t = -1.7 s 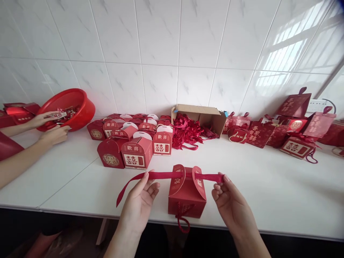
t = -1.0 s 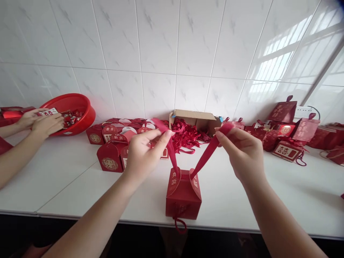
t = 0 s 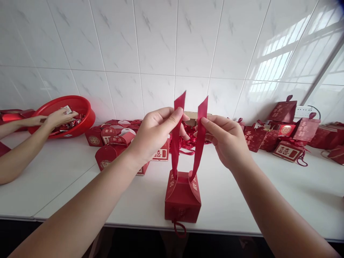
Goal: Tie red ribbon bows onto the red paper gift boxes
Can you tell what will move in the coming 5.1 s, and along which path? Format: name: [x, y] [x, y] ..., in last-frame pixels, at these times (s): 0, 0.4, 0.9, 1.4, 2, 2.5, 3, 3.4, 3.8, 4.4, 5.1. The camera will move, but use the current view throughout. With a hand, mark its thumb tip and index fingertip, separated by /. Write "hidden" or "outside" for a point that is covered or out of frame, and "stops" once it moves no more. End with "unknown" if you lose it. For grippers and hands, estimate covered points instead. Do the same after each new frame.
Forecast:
red satin ribbon: [183, 176] [184, 176] [183, 176] [183, 176] [180, 165] [184, 185] stops
left hand: [186, 109]/[187, 118] [194, 131]/[181, 102] [194, 139]/[193, 122] [176, 135]/[181, 131] [139, 148]/[132, 135] [144, 183]/[146, 181] [184, 188]/[186, 178] [184, 188]/[186, 177] [176, 182]/[175, 165] [173, 175]/[166, 186] [170, 173]/[164, 162]
right hand: [202, 119]/[196, 124] [193, 129]/[192, 136] [197, 130]/[197, 148] [202, 144]/[188, 146] [232, 165]/[231, 178] [234, 188]/[234, 178] [192, 193]/[184, 182] [190, 193]/[184, 182] [197, 185]/[196, 177] [200, 182]/[209, 196] [214, 182]/[218, 198]

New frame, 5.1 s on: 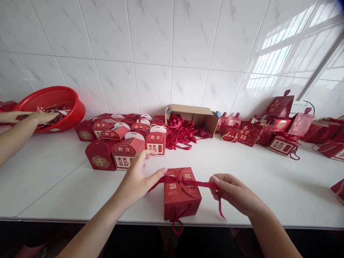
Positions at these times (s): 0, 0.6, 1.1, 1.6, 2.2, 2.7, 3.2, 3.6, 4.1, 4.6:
red satin ribbon: [180, 181] [190, 166] [184, 173] [179, 173] [182, 172] [181, 170] [180, 174] [182, 176] [185, 167] [185, 173]
left hand: [166, 169]/[159, 157] [185, 163]/[177, 148] [173, 171]/[165, 167] [171, 174]/[157, 185] [194, 155]/[192, 172] [178, 171]/[176, 173] [181, 175]/[176, 178] [177, 177]/[177, 180] [183, 167]/[180, 161] [181, 172]/[183, 172]
right hand: [211, 177]/[214, 193] [201, 170]/[197, 170] [189, 171]/[187, 179] [184, 172]/[182, 178] [180, 179]/[183, 187] [184, 173]/[197, 189] [184, 174]/[185, 175] [186, 179]/[183, 179] [185, 172]/[182, 183] [192, 178]/[186, 172]

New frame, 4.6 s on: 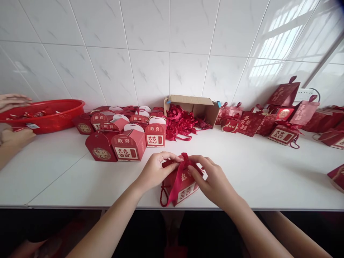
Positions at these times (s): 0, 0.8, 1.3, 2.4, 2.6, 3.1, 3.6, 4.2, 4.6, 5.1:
red paper gift box: [181, 184] [184, 185] [185, 185] [186, 185] [185, 185] [185, 185] [184, 185] [185, 183] stops
red satin ribbon: [184, 162] [182, 165] [177, 167] [180, 172] [181, 172] [181, 172] [181, 173] [182, 171] [188, 171] [189, 171]
left hand: [179, 162]/[182, 162] [178, 161]/[181, 153] [178, 161]/[186, 144] [170, 160]/[183, 150] [167, 161]/[180, 155] [179, 163]/[176, 166] [175, 173]/[175, 169] [179, 161]/[173, 167] [190, 164]/[182, 170] [189, 169]/[184, 173]
right hand: [190, 167]/[185, 161] [191, 166]/[186, 164] [192, 171]/[175, 171] [192, 169]/[177, 179] [193, 170]/[179, 180] [192, 173]/[181, 183] [191, 173]/[181, 184] [193, 174]/[181, 184] [194, 175]/[184, 187] [199, 168]/[200, 165]

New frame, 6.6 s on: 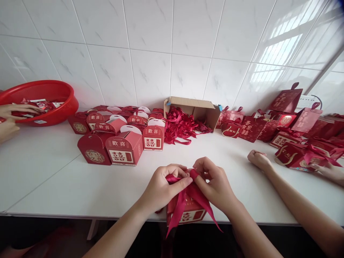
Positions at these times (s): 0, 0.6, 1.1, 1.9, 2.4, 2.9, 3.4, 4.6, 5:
red paper gift box: [187, 201] [186, 201] [188, 201] [187, 202] [186, 203] [185, 205] [228, 148] [236, 135] [236, 135]
red satin ribbon: [190, 181] [191, 182] [192, 183] [192, 186] [189, 187] [187, 189] [231, 139] [237, 126] [237, 126]
red paper gift box: [124, 147] [124, 147] [124, 147] [124, 147] [124, 147] [124, 147] [124, 147] [121, 143] [147, 168]
left hand: [192, 179]/[187, 185] [191, 183]/[186, 182] [191, 182]/[189, 184] [191, 187]/[188, 189] [192, 192]/[186, 184] [157, 166]/[163, 170] [158, 178]/[157, 176] [131, 153]/[103, 145] [138, 182]/[128, 163]
right hand: [193, 173]/[196, 174] [203, 172]/[201, 166] [205, 174]/[202, 169] [204, 176]/[204, 170] [200, 176]/[202, 175] [206, 233]/[204, 168] [216, 178]/[238, 168] [207, 186]/[217, 176] [193, 168]/[190, 160]

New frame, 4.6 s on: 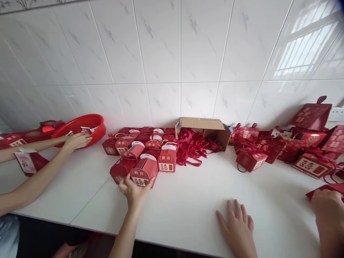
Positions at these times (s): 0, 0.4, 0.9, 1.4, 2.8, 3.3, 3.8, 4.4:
red paper gift box: [144, 171] [164, 196] [174, 203] [194, 159] [194, 159] [194, 159] [194, 159] [191, 165]
red satin ribbon: hidden hidden [192, 155] [219, 160] [181, 155] [218, 169] [260, 179] [228, 172]
left hand: [151, 178]/[130, 172] [158, 209]/[149, 188] [163, 226]/[160, 191] [187, 184]/[174, 161] [132, 137]/[126, 148] [154, 155]/[151, 154] [173, 154]/[172, 155] [185, 163]/[191, 161]
right hand: [219, 214]/[229, 203] [205, 196]/[202, 185] [183, 156]/[185, 155] [219, 142]/[218, 144] [255, 171]/[262, 184] unknown

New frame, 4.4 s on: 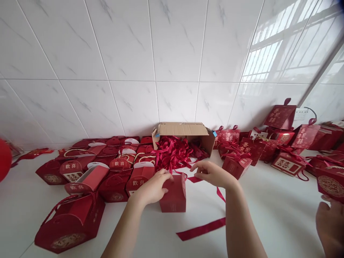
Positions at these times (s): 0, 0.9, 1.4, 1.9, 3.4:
red paper gift box: [174, 193] [177, 198] [175, 199] [174, 202] [171, 201]
red satin ribbon: [221, 196] [211, 197] [207, 199] [206, 201] [188, 198]
left hand: [165, 189]/[173, 184] [171, 196]/[180, 184] [180, 179]/[183, 183] [181, 183]/[181, 185] [164, 185]/[154, 201]
right hand: [196, 174]/[191, 173] [187, 181]/[179, 176] [183, 181]/[179, 177] [183, 184]/[180, 181] [168, 178]/[173, 184]

